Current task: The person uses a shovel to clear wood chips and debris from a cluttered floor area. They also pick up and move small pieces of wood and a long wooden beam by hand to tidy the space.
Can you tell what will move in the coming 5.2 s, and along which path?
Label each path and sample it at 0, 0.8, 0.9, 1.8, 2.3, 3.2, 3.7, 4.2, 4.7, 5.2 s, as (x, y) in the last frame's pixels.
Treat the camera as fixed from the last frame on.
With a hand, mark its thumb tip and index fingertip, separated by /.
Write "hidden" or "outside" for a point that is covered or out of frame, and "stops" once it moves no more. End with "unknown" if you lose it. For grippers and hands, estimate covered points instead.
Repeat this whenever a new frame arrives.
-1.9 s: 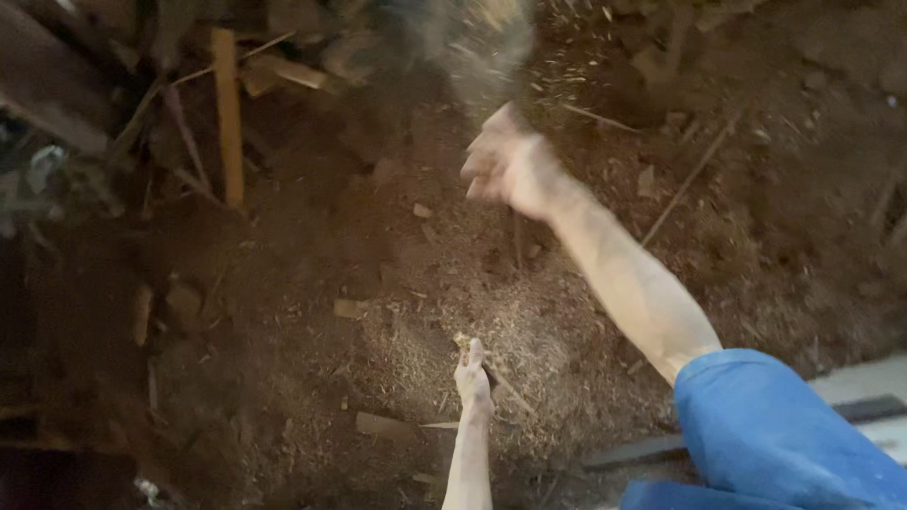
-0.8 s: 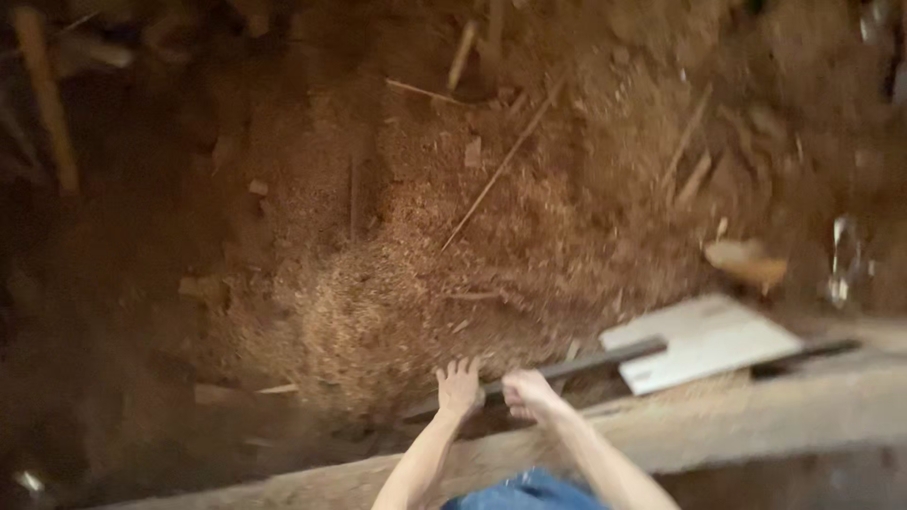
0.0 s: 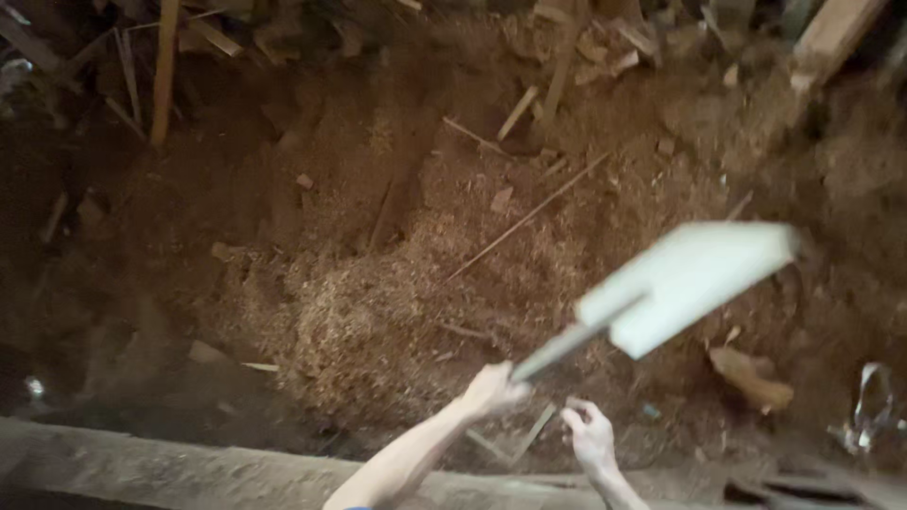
wooden shovel with flat white blade: (602, 323) (538, 174) (551, 146) (555, 72) (593, 60) (615, 122) (683, 64) (562, 218) (567, 148) (603, 106)
left hand: (522, 388)/(509, 385) (546, 256)/(530, 247) (548, 261)/(530, 241) (549, 204)/(551, 205) (530, 265)/(533, 262) (604, 246)/(597, 238) (676, 145)/(663, 135) (590, 347)/(578, 344) (587, 238)/(571, 239) (616, 207)/(601, 201)
right hand: (565, 406)/(566, 396) (512, 352)/(515, 345) (530, 295)/(524, 295) (538, 224)/(529, 223) (597, 197)/(584, 206) (577, 300)/(574, 297) (637, 205)/(627, 212) (571, 414)/(570, 408) (568, 287)/(570, 288) (586, 267)/(587, 265)

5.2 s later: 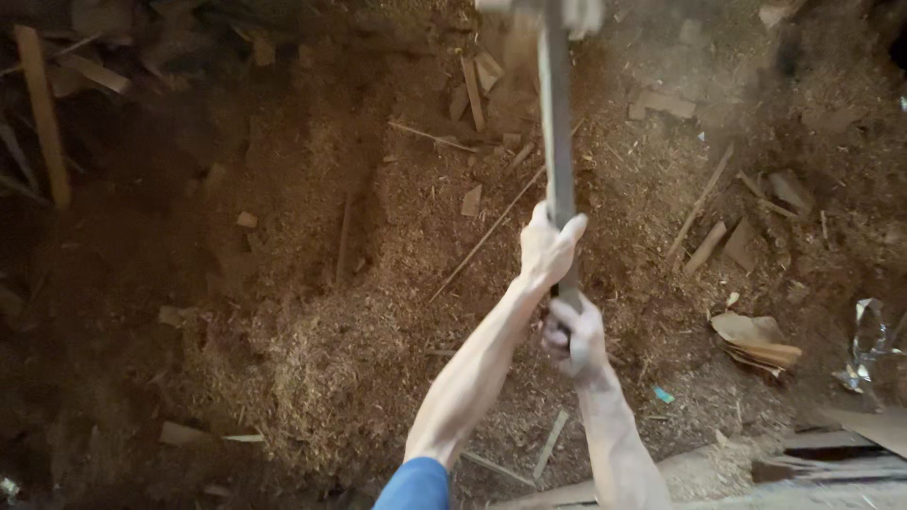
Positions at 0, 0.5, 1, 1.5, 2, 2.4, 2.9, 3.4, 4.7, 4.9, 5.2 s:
wooden shovel with flat white blade: (554, 99) (535, 241) (594, 196) (521, 190) (513, 159) (404, 144) (374, 130) (240, 214) (228, 264) (251, 290) (157, 371)
left hand: (583, 215)/(563, 203) (588, 354)/(577, 356) (618, 317)/(590, 295) (566, 285)/(559, 280) (547, 236)/(553, 234) (430, 271)/(389, 234) (338, 215)/(329, 223) (168, 404)/(114, 422) (192, 361)/(155, 378) (234, 361)/(196, 380) outside
right hand: (555, 295)/(555, 290) (579, 439)/(579, 431) (577, 406)/(600, 375) (574, 400)/(583, 353) (543, 362)/(558, 306) (411, 281)/(417, 235) (371, 165)/(369, 137) (257, 246)/(274, 235) (277, 252)/(256, 232) (287, 294)/(276, 276) (220, 404)/(208, 384)

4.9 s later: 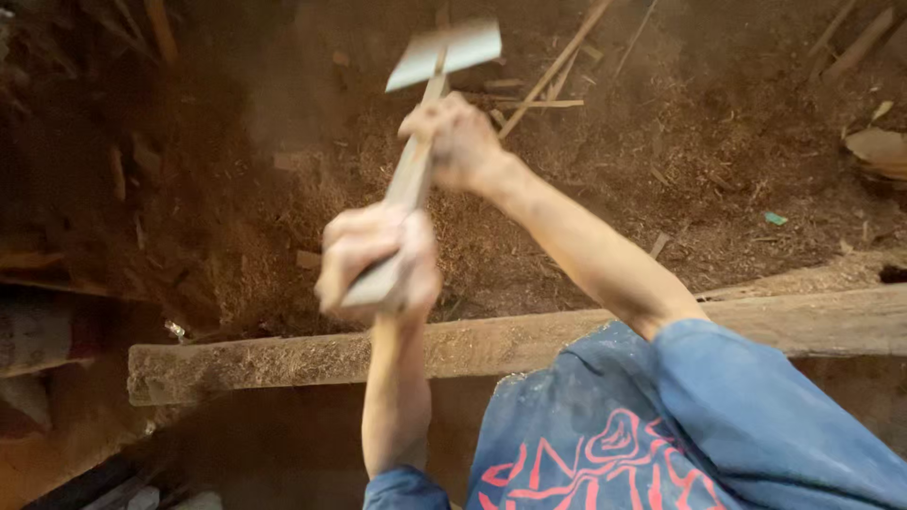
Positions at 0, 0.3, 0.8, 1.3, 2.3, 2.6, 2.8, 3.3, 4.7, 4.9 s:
wooden shovel with flat white blade: (422, 127) (406, 211) (535, 79) (628, 244) (718, 195) stops
bundle of long wooden sticks: hidden hidden hidden (601, 123) (570, 86) (523, 33) (522, 57) (485, 49) (520, 49) (507, 40)
handful of short wood scraps: hidden hidden (465, 98) (465, 98) (465, 98) (442, 94) (449, 91) (354, 165) (445, 161) (439, 158)
left hand: (426, 205)/(399, 222) (362, 375)/(294, 411) (518, 184)/(488, 190) (463, 368)/(431, 365) (475, 140)/(453, 120) (503, 108)/(454, 72) (489, 99)/(440, 73) (375, 172)/(364, 163) (459, 177)/(466, 154) (449, 170)/(450, 155)
right hand: (420, 155)/(406, 135) (391, 261)/(378, 242) (522, 96)/(517, 73) (564, 264)/(567, 269) (538, 89)/(579, 58) (520, 50)/(539, 23) (488, 73)/(507, 29) (468, 70)/(474, 8) (491, 76)/(512, 25) (485, 72)/(505, 16)

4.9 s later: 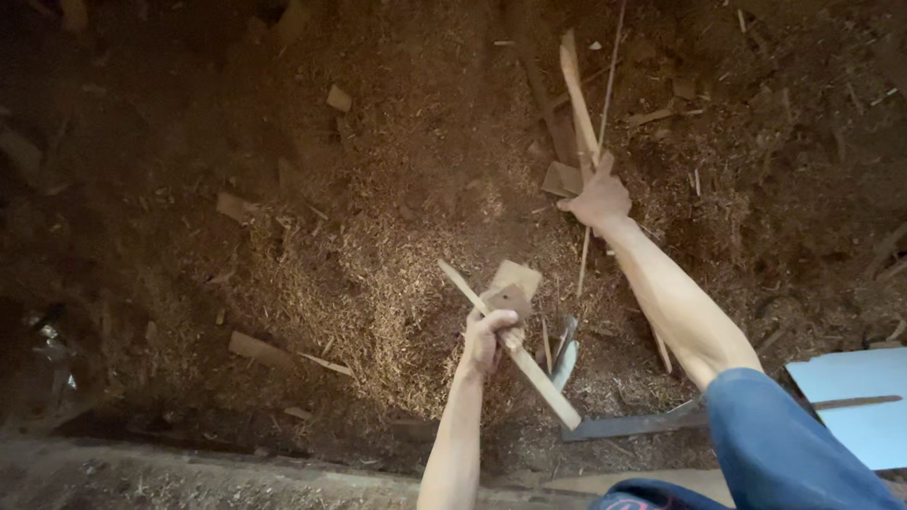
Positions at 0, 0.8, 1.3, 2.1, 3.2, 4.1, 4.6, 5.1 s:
bundle of long wooden sticks: (595, 170) (554, 249) (574, 278) (509, 338) (507, 357) (629, 226) (704, 241) hidden
handful of short wood scraps: (510, 305) (517, 270) (514, 278) (490, 344) (488, 355) (447, 257) (357, 311) (404, 288)
left hand: (513, 316)/(511, 290) (544, 292)/(538, 275) (544, 313)/(570, 294) (503, 370)/(514, 358) (497, 383)/(512, 377) (432, 302)/(430, 276) (352, 317)/(350, 311) (414, 284)/(408, 277)
right hand: (570, 204)/(609, 152) (578, 349)/(580, 286) (583, 379)/(589, 284) (549, 413)/(544, 360) (521, 422)/(526, 370) (589, 278)/(621, 244) (668, 241)/(697, 226) unknown

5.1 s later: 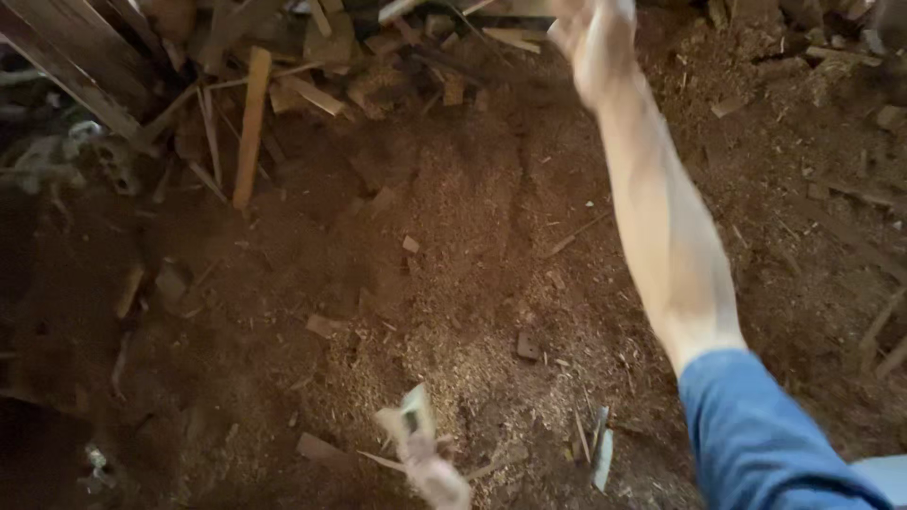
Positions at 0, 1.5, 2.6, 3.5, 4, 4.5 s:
small pale wood slat: (604, 459) (604, 459) (604, 459) (695, 460) hidden hidden
left hand: (413, 433)/(409, 420) outside/(477, 453) outside/(499, 478) outside/(587, 500) (837, 440)/(808, 420) (893, 375)/(869, 317)

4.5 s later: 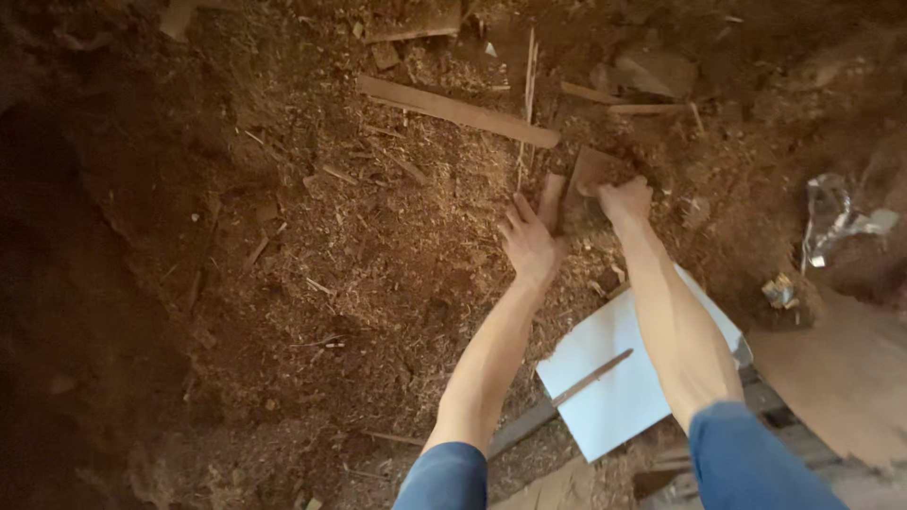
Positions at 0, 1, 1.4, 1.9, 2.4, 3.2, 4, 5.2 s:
flat brown wood pieces: (598, 173) (633, 29) (596, 93) (522, 343) (505, 499) hidden hidden hidden
wood block with thin sticks: (548, 203) (416, 185) (462, 217) (441, 367) (413, 469) outside (176, 400) hidden
left hand: (566, 238)/(515, 190) (443, 188)/(416, 191) (485, 220)/(460, 228) (470, 373)/(456, 356) (439, 507)/(435, 488) outside outside outside
right hand: (582, 190)/(632, 181) (649, 30)/(674, 0) (595, 112)/(639, 76) (541, 329)/(539, 301) (537, 456)/(528, 429) outside (149, 481)/(175, 437) outside

